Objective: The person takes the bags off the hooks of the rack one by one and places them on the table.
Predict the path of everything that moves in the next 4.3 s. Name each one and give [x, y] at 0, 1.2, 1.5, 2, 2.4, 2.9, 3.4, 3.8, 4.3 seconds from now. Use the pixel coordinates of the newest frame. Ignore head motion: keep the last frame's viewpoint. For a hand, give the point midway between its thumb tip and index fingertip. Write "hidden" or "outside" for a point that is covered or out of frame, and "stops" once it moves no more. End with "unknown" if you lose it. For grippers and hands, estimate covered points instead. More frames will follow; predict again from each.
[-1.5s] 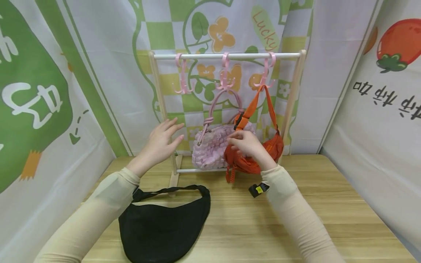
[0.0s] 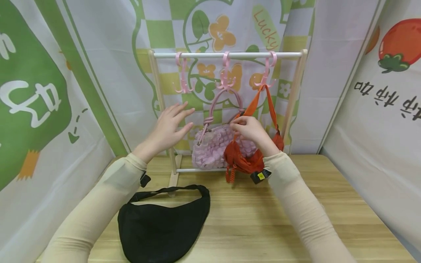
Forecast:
left hand: [189, 118] [194, 108] [195, 104] [195, 99] [196, 93] [199, 85] [202, 79] [203, 75] [206, 70]
right hand: [225, 124] [229, 110] [230, 106] [230, 103] [231, 100] [231, 96] [232, 93] stops

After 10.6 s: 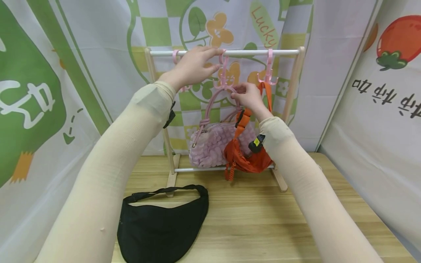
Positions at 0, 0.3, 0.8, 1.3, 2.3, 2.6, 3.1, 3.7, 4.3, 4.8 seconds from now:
pink quilted handbag: [216, 144] [216, 144] [216, 143] [217, 141] [220, 137] [221, 136] [222, 136] [222, 139] [220, 141] [219, 143]
right hand: [226, 93] [226, 92] [226, 91] [228, 89] [232, 83] [233, 81] [233, 78] [232, 79] [228, 81] [226, 82]

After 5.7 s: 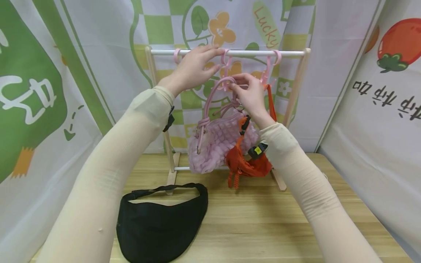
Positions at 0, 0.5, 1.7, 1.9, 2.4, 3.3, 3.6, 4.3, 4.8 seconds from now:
pink quilted handbag: [217, 144] [216, 146] [210, 153] [209, 154] [206, 157] [203, 159] [202, 158] [197, 161] [190, 169]
left hand: [217, 61] [216, 62] [194, 79] [192, 86] [192, 104] [190, 123] [186, 128] [174, 122] [167, 120]
right hand: [225, 82] [223, 84] [215, 92] [213, 93] [208, 95] [206, 97] [207, 98] [205, 101] [203, 106]

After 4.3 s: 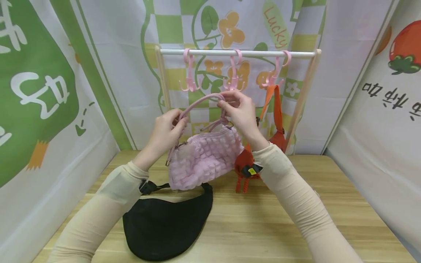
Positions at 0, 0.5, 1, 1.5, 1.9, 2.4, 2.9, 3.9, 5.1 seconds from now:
pink quilted handbag: [205, 159] [197, 167] [198, 167] [199, 170] [203, 172] [205, 173] [206, 175] [206, 173] [214, 175]
left hand: [182, 120] [176, 118] [175, 117] [173, 118] [176, 121] [179, 124] [181, 125] [180, 124] [186, 130]
right hand: [213, 100] [211, 105] [212, 108] [212, 111] [215, 113] [218, 117] [221, 122] [227, 126] [235, 131]

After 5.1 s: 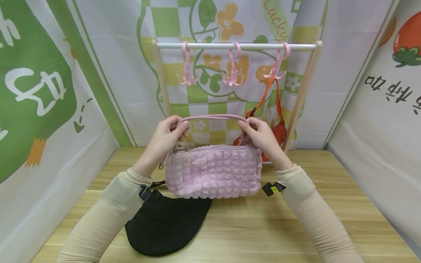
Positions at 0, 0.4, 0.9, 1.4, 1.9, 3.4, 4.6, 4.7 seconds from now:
pink quilted handbag: [213, 172] [214, 171] [215, 170] [215, 170] [216, 171] [218, 172] [221, 177] [221, 178]
left hand: [184, 126] [183, 129] [185, 134] [182, 137] [180, 138] [182, 137] [184, 140] [184, 140]
right hand: [234, 127] [236, 127] [240, 129] [241, 133] [242, 132] [246, 132] [250, 139] [249, 140]

